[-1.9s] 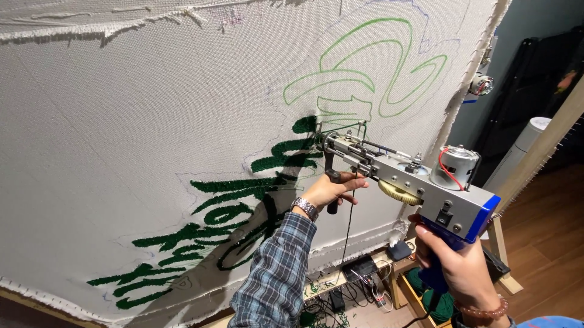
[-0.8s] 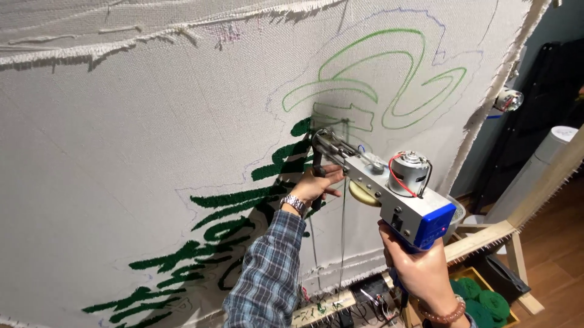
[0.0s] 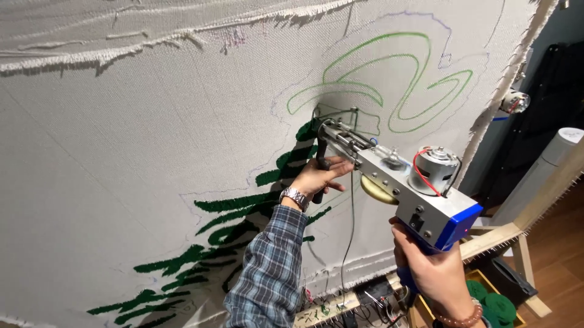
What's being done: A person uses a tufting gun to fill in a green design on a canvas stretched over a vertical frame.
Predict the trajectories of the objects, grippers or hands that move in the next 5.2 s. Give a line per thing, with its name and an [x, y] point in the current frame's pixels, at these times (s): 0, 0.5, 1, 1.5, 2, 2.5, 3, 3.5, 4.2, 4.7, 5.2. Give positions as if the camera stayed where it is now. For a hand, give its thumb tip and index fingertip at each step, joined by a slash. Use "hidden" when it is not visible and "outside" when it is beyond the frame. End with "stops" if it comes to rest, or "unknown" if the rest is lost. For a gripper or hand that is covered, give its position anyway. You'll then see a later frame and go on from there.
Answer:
silver and blue tufting gun: [400, 186] [447, 207] [440, 238] [367, 268] [345, 296] outside outside outside outside [376, 314] [421, 288]
strand of dark green yarn: [351, 228] [351, 228] [351, 228] [351, 228] outside outside outside outside hidden hidden hidden
left hand: [351, 167]/[347, 162] [378, 200]/[382, 197] [347, 248]/[361, 229] [306, 272]/[306, 275] [286, 308]/[285, 323] outside outside outside outside outside/[300, 327] [348, 309]/[347, 303]
right hand: [397, 234]/[399, 218] [454, 267]/[454, 261] [513, 324]/[464, 283] [349, 325]/[330, 281] outside/[328, 323] outside outside [554, 277]/[564, 280] outside outside outside/[452, 318]

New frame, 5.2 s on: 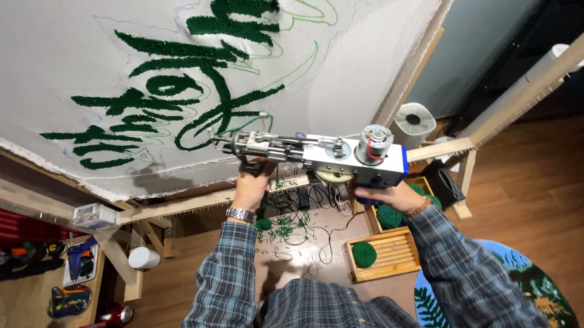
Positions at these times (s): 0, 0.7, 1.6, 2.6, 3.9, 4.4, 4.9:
silver and blue tufting gun: [334, 157] [391, 146] [396, 90] [377, 70] [362, 61] [345, 50] [328, 55]
left hand: [271, 169]/[272, 165] [321, 152]/[319, 144] [301, 81]/[294, 47] outside [315, 63]/[316, 60] [311, 50]/[307, 50] [303, 54]/[300, 49]
right hand: [353, 194]/[350, 179] [397, 184]/[402, 183] [389, 137]/[401, 136] [369, 114]/[376, 118] [346, 98]/[355, 101] [328, 87]/[334, 86] [296, 91]/[318, 82]

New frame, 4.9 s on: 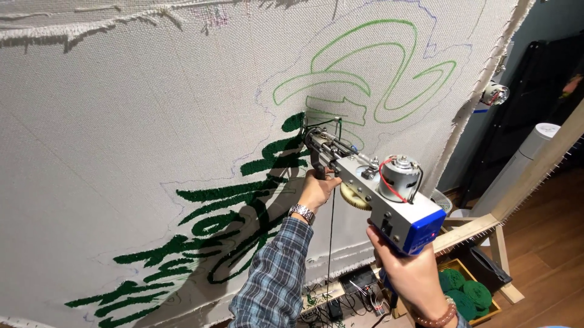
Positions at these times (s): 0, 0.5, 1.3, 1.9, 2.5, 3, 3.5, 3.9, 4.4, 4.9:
silver and blue tufting gun: [374, 185] [369, 188] [376, 181] [424, 204] [420, 219] [414, 212] [390, 193] [372, 184] [379, 175] [389, 182]
left hand: [339, 178]/[332, 172] [335, 175]/[332, 172] [338, 161]/[335, 160] [364, 189]/[366, 190] [366, 202]/[367, 206] [366, 204]/[363, 199] [352, 185]/[346, 184] [340, 174]/[335, 171] [340, 165]/[338, 165] [346, 168]/[339, 166]
right hand: [369, 238]/[381, 220] [364, 240]/[371, 224] [370, 230]/[375, 224] [424, 257]/[431, 254] [427, 275]/[429, 274] [418, 265]/[422, 268] [388, 246]/[392, 241] [369, 233]/[383, 216] [374, 227]/[382, 211] [385, 231]/[385, 225]

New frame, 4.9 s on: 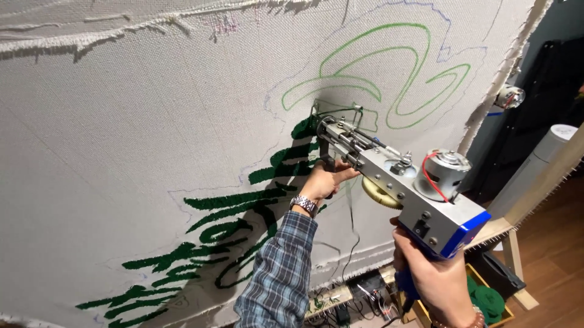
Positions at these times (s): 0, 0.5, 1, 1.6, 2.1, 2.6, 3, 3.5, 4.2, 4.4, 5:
silver and blue tufting gun: [401, 186] [453, 210] [439, 219] [421, 205] [387, 182] [391, 176] [395, 169] [422, 188] [477, 209] [450, 217] [433, 205]
left hand: [356, 171]/[349, 169] [381, 188]/[382, 197] [382, 206]/[381, 211] [379, 201]/[372, 198] [351, 174]/[345, 173] [354, 170]/[348, 165] [357, 163]/[349, 159] [368, 177]/[349, 175] [394, 198]/[394, 195] [388, 206]/[389, 207] [379, 203]/[377, 199]
right hand: [398, 237]/[398, 231] [455, 267]/[452, 258] [448, 280]/[452, 277] [431, 261]/[433, 253] [394, 233]/[404, 212] [396, 225]/[401, 211] [396, 219]/[395, 218] [422, 239]/[426, 246] [484, 269]/[481, 270] [463, 273]/[458, 264] [442, 257]/[442, 258]

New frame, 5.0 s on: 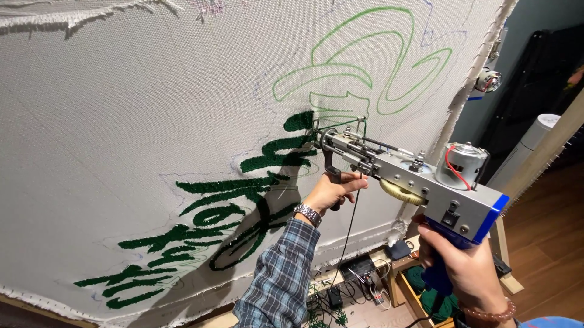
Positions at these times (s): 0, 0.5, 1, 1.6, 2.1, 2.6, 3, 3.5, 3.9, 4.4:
silver and blue tufting gun: [414, 182] [376, 168] [379, 161] [382, 150] [413, 168] [443, 188] [422, 191] [408, 178] [391, 172] [437, 186]
left hand: [366, 183]/[364, 180] [342, 161]/[337, 160] [343, 153]/[339, 152] [342, 145]/[342, 141] [360, 164]/[361, 161] [377, 183]/[378, 181] [369, 190]/[371, 188] [361, 181]/[364, 177] [353, 166]/[349, 170] [363, 182]/[362, 174]
right hand: [420, 228]/[421, 230] [375, 211]/[384, 194] [375, 206]/[379, 196] [377, 192]/[379, 201] [416, 215]/[418, 217] [446, 238]/[445, 239] [430, 240]/[433, 241] [414, 223]/[415, 228] [399, 218]/[401, 205] [446, 228]/[453, 236]

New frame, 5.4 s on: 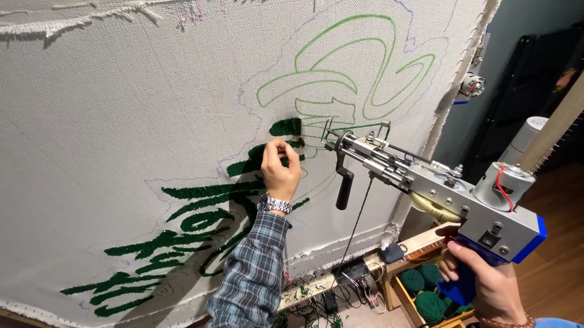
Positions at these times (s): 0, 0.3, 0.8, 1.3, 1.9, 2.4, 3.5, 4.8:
silver and blue tufting gun: [443, 194] [441, 195] [439, 195] [438, 195] [437, 196] [434, 196] [424, 196] [380, 176]
left hand: [289, 147]/[288, 147] [299, 145]/[294, 142] [296, 138]/[296, 138] [299, 140]/[293, 137] [296, 148]/[290, 146] [310, 169]/[309, 173] [353, 195]/[353, 180] [342, 171]/[335, 172]
right hand: [451, 243]/[452, 240] [448, 243]/[452, 240] [446, 244]/[446, 245] [444, 244]/[443, 247] [445, 244]/[446, 246] [443, 247]/[446, 244] [432, 246]/[438, 240] [381, 226]/[385, 214]

